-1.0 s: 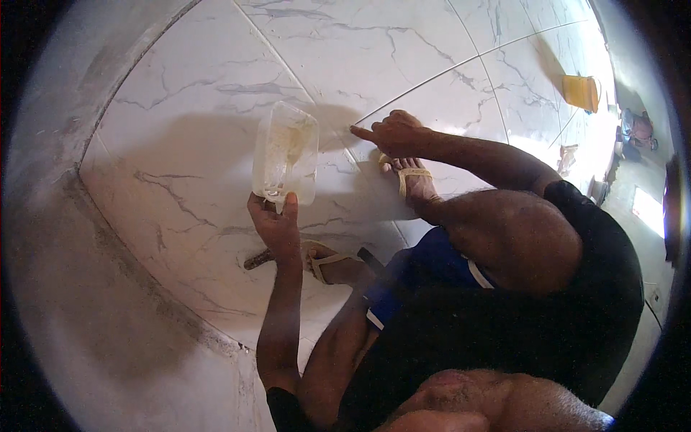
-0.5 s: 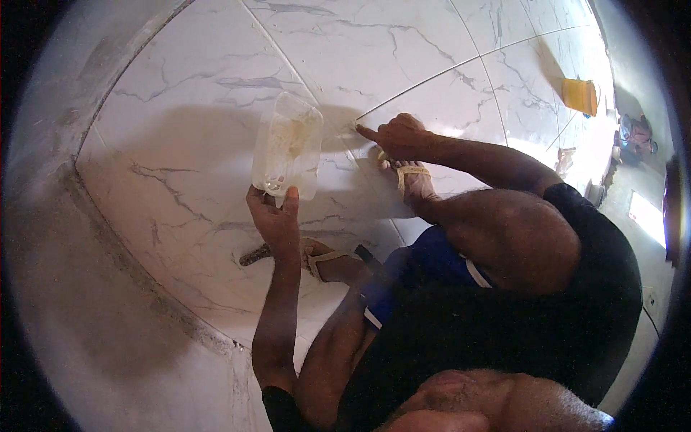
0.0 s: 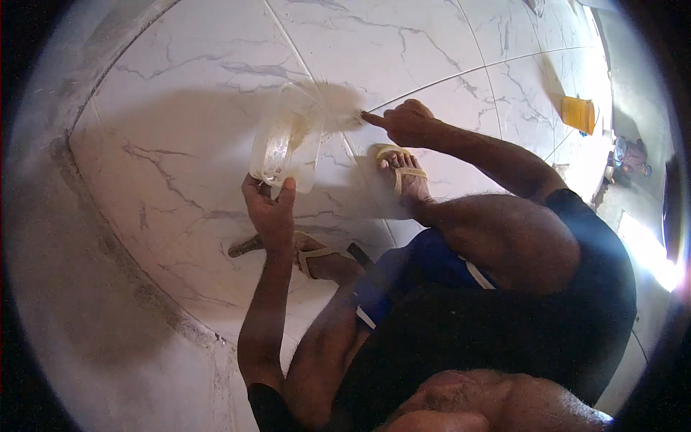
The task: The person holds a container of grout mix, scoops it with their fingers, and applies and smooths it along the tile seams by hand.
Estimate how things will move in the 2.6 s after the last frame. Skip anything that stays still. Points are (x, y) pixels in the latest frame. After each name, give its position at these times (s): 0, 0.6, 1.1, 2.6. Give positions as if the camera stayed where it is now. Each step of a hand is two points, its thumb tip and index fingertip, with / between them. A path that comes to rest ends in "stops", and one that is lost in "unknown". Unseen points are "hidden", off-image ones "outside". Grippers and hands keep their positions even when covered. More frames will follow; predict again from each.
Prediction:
clear plastic grout container: (286, 138) (286, 141) (291, 136) (308, 134)
left hand: (290, 180)/(260, 168) (287, 180)/(259, 168) (293, 179)/(262, 164) (314, 178)/(280, 161)

